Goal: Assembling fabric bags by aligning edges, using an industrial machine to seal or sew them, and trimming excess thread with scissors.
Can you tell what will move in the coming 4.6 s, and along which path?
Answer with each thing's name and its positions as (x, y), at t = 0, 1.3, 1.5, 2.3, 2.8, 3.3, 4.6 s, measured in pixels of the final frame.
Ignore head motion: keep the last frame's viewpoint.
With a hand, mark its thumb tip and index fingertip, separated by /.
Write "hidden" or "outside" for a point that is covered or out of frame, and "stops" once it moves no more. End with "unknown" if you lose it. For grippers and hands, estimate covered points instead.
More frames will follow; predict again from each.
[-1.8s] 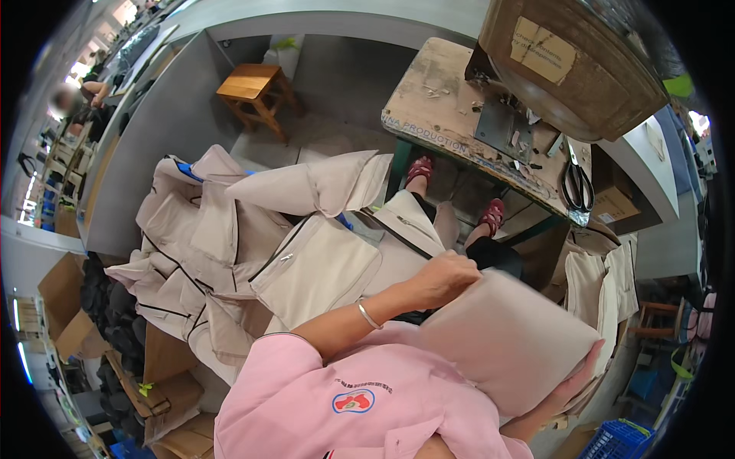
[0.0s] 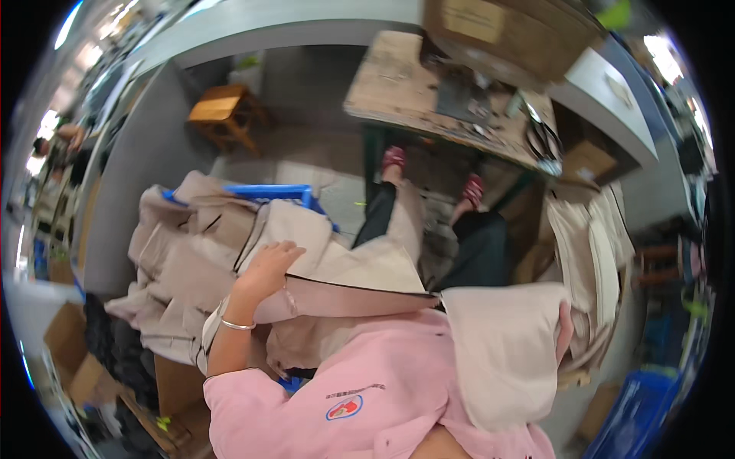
beige fabric panel with black trim: (503, 350) (571, 284) (571, 284) hidden hidden hidden hidden
beige fabric panel with black trim: (350, 298) (496, 309) (500, 280) (536, 166) (522, 136) (520, 142) (533, 209)
beige fabric panel with black trim: (362, 266) (445, 267) (438, 275) (430, 177) (431, 148) (429, 153) (431, 228)
chain of joined beige fabric panels: (207, 264) (204, 248) stops
left hand: (280, 273)/(302, 248) (482, 308)/(494, 307) (481, 267)/(484, 269) (459, 139)/(460, 134) (457, 101)/(455, 98) (453, 116)/(452, 114) (475, 184)/(474, 182)
right hand: (566, 304)/(550, 288) (529, 314)/(544, 293) (504, 288)/(507, 276) (488, 146)/(487, 140) (485, 109)/(484, 98) (485, 125)/(484, 124) (504, 220)/(502, 204)

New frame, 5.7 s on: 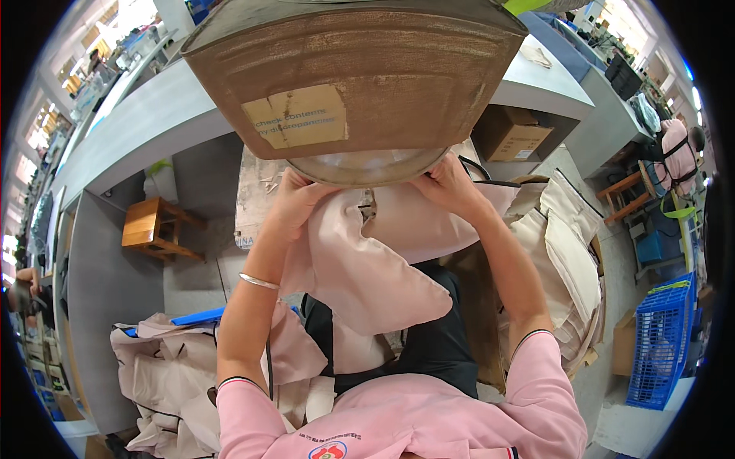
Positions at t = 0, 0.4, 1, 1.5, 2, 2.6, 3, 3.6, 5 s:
beige fabric panel with black trim: (431, 220) (467, 224) (594, 274) (543, 294) hidden hidden hidden hidden hidden
beige fabric panel with black trim: (362, 273) (366, 248) (394, 259) (459, 251) (503, 241) (445, 214) (447, 208) (549, 222) hidden
beige fabric panel with black trim: hidden hidden hidden hidden (362, 325) (348, 272) (351, 272) (341, 257) (511, 371)
chain of joined beige fabric panels: (178, 379) (178, 379) (178, 379) (178, 379) (178, 379) (178, 379) (178, 379) (178, 379) (191, 421)
left hand: (342, 180)/(346, 171) (317, 172)/(324, 167) (391, 226)/(387, 219) (469, 247)/(465, 230) (365, 278)/(366, 260) (339, 181)/(349, 182) (338, 173)/(346, 171) (296, 189)/(305, 190) (504, 383)/(510, 368)
right hand: (401, 179)/(391, 171) (443, 177)/(439, 174) (631, 208)/(634, 215) (387, 318)/(371, 304) (435, 222)/(441, 214) (423, 165)/(424, 159) (425, 162)/(426, 155) (575, 163)/(584, 176) (519, 332)/(517, 330)

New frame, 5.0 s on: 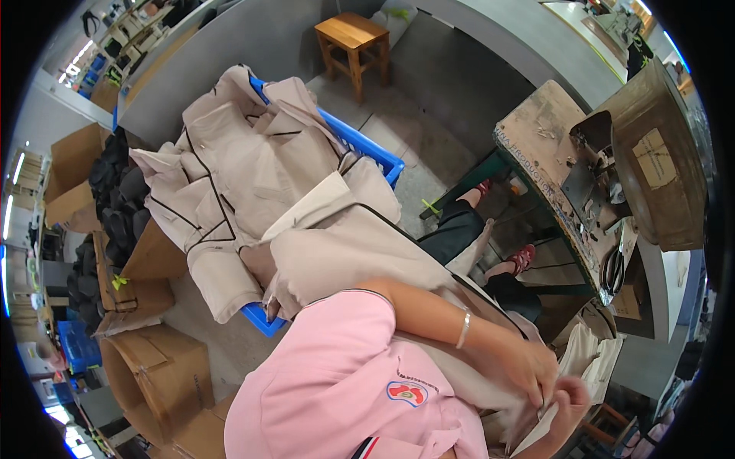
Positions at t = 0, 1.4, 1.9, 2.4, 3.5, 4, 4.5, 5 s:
beige fabric panel with black trim: (523, 407) (535, 416) (533, 330) (564, 287) (570, 300) (539, 399) (540, 357) hidden
beige fabric panel with black trim: (356, 262) (481, 351) (519, 310) (544, 270) (530, 274) (503, 306) (498, 312) (517, 341)
beige fabric panel with black trim: hidden hidden hidden (412, 268) (412, 268) (412, 268) (412, 268) (427, 253)
chain of joined beige fabric panels: (258, 184) (244, 178) (306, 156) stops
left hand: (530, 406)/(534, 401) (558, 361)/(562, 356) (576, 281)/(570, 279) (586, 213)/(587, 214) (558, 224)/(553, 223) (507, 272)/(505, 268) (507, 277)/(506, 274) (529, 327)/(533, 320)
right hand: (547, 388)/(544, 387) (555, 384)/(563, 366) (588, 299)/(592, 298) (602, 233)/(602, 230) (622, 282)/(625, 281) (599, 380)/(616, 388) (509, 426)/(512, 439) (515, 392)/(536, 396)

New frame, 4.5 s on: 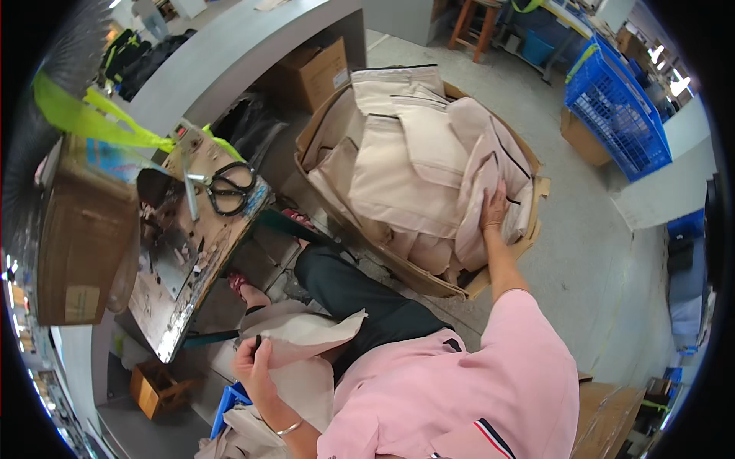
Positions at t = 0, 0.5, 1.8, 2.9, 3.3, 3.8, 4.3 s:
beige fabric panel with black trim: (308, 334) (319, 335) (353, 317) (244, 262) (240, 254) (256, 247) (335, 180)
beige fabric panel with black trim: (304, 388) (281, 386) (321, 360) (273, 308) (269, 304) (256, 300) (308, 341)
left hand: (266, 343)/(266, 343) (301, 325)/(295, 317) (270, 323)/(269, 311) (179, 282)/(182, 275) (169, 272)/(168, 264) (151, 285)/(154, 282) (221, 332)/(219, 327)
right hand: (483, 190)/(500, 177) (410, 266)/(416, 228) (311, 305)/(300, 290) (184, 270)/(181, 258) (178, 259)/(169, 246) (184, 243)/(180, 234) (320, 67)/(329, 56)

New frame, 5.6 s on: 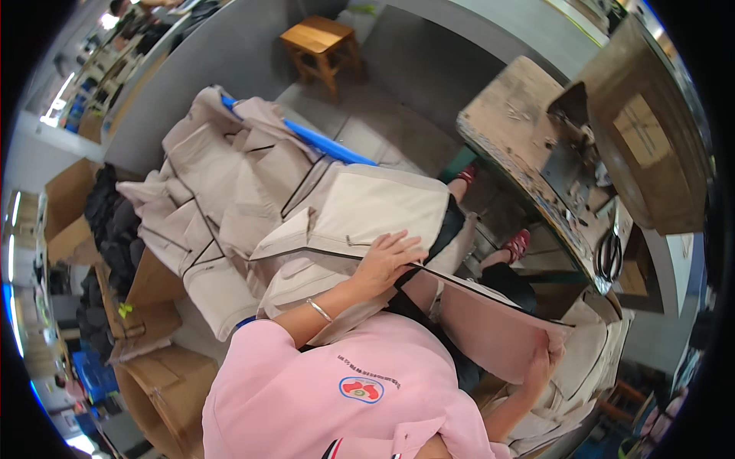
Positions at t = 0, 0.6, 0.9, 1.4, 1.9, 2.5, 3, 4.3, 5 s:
beige fabric panel with black trim: (500, 333) (557, 382) (502, 364) (494, 378) (482, 336) hidden hidden hidden hidden
beige zippered fabric panel: hidden hidden hidden hidden hidden (361, 142) (361, 142) (402, 225) (421, 218)
blue plastic crate: (327, 143) (327, 143) (327, 143) (327, 143) (327, 143) (327, 143) (327, 143) (327, 143) (318, 166)
left hand: (417, 269)/(430, 252) (523, 378)/(528, 362) (504, 325)/(500, 321) (275, 275)/(265, 270) (271, 250)/(267, 237) (336, 229)/(320, 219) (345, 234)/(328, 221) (233, 315)/(223, 324) (267, 321)/(265, 325)
right hand: (540, 331)/(539, 327) (580, 368)/(602, 358) (530, 333)/(534, 325) (509, 342)/(511, 336) (461, 292)/(454, 283) (384, 163)/(383, 167) (373, 198)/(370, 193) (377, 251)/(377, 248) (370, 239)/(375, 227)

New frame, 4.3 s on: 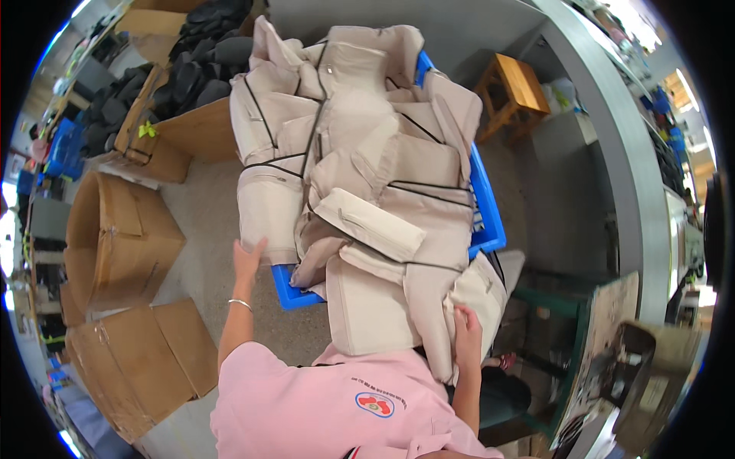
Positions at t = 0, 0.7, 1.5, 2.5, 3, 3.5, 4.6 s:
chain of joined beige fabric panels: (356, 161) (356, 161) (344, 155) (345, 145) (349, 154) (336, 162) (383, 181)
beige zippered fabric panel: (480, 301) (496, 308) (507, 333) (501, 346) (498, 343) (485, 354) (479, 356)
blue plastic crate: (482, 201) (484, 211) (442, 230) (446, 232) (446, 232) (436, 229) (517, 164)
left hand: (265, 240)/(244, 236) (292, 270)/(284, 271) (230, 230)/(215, 226) (445, 163)/(432, 134) (383, 191)/(376, 160) (224, 236)/(214, 239) (412, 287)/(397, 263)
right hand: (460, 311)/(458, 306) (468, 302)/(476, 293) (480, 329)/(487, 324) (473, 345)/(477, 340) (455, 355)/(472, 338) (422, 393)/(448, 356) (423, 385)/(440, 356)

